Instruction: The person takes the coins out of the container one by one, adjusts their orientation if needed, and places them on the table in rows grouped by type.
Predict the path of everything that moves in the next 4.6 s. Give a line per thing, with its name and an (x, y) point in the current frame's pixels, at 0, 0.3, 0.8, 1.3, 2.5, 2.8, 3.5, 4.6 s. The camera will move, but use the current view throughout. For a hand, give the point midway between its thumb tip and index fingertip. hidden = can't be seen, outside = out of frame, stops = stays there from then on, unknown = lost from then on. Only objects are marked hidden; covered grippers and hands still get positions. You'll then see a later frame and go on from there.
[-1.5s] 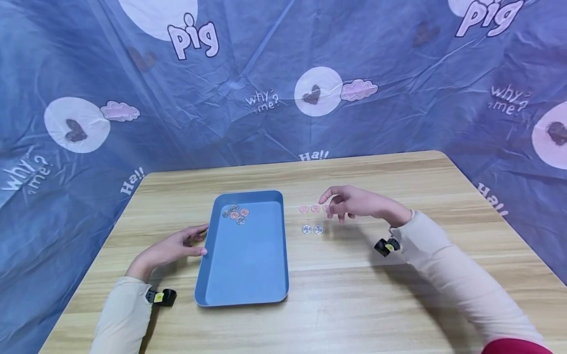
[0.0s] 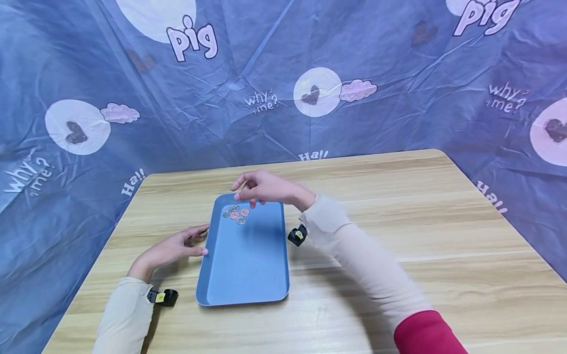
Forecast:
right hand: (237, 195) (231, 192) (231, 203) (242, 213) (244, 222) stops

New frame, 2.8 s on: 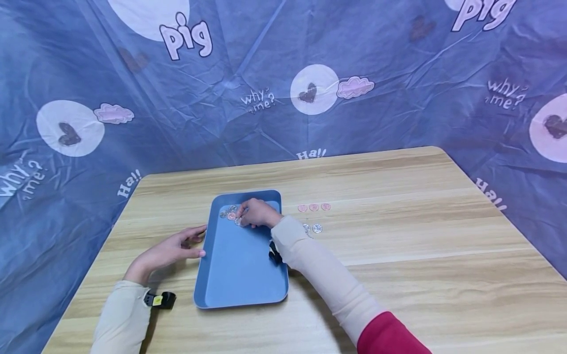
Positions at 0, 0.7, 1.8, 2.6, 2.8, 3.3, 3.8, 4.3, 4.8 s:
silver coin: (239, 221) (240, 224) (240, 224) (236, 226) (232, 222) (226, 215) (241, 201) (272, 193) (299, 199)
right hand: (243, 224) (244, 226) (244, 226) (238, 227) (234, 222) (226, 216) (245, 200) (277, 192) (304, 199)

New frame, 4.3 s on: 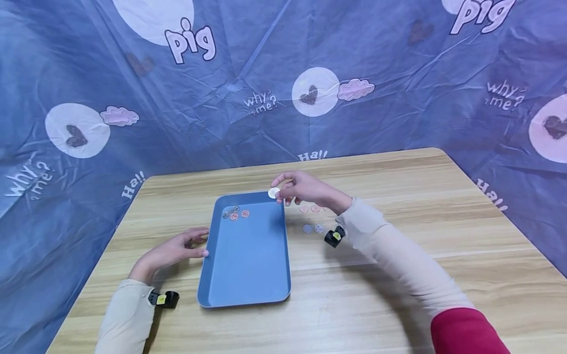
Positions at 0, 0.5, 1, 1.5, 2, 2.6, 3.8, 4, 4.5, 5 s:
silver coin: (274, 193) (300, 199) (320, 212) (327, 222) (330, 224) stops
right hand: (279, 192) (305, 199) (326, 213) (333, 224) (336, 228) (338, 228) (316, 181) (296, 175) (255, 176) (238, 181)

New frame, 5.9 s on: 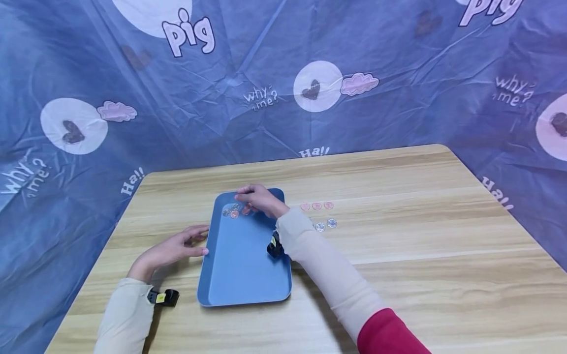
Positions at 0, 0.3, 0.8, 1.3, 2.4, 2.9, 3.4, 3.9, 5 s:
copper coin: (245, 211) (245, 211) (245, 211) (245, 212) (246, 211) (246, 211) (245, 209) (238, 209) (233, 189)
right hand: (239, 195) (242, 199) (245, 208) (247, 210) (249, 212) (249, 211) (247, 211) (237, 209) (236, 187)

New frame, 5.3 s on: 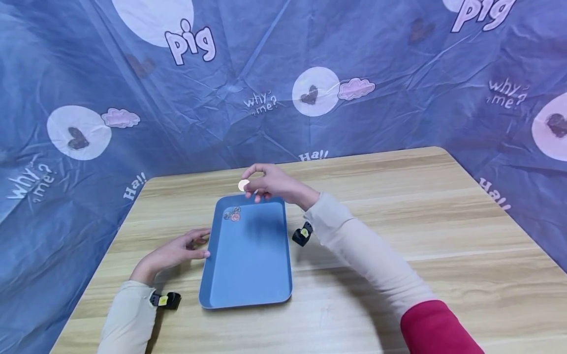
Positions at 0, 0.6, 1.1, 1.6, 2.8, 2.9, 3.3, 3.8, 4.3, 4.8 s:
copper coin: (244, 186) (274, 180) (308, 187) (331, 191) (341, 202) stops
right hand: (247, 185) (278, 180) (314, 188) (338, 191) (346, 202) (346, 203) (346, 206) (346, 205) (348, 195) (329, 187)

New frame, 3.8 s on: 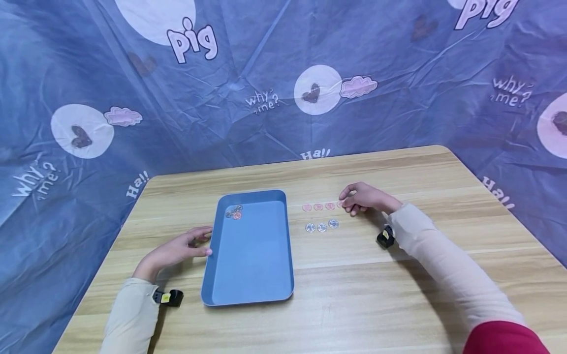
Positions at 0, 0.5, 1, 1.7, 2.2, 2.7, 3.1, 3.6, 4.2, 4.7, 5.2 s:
right hand: (348, 204) (350, 193) (331, 185) (277, 176) (246, 179) (237, 188) (235, 200) (237, 210) (237, 216) (239, 219) (238, 222)

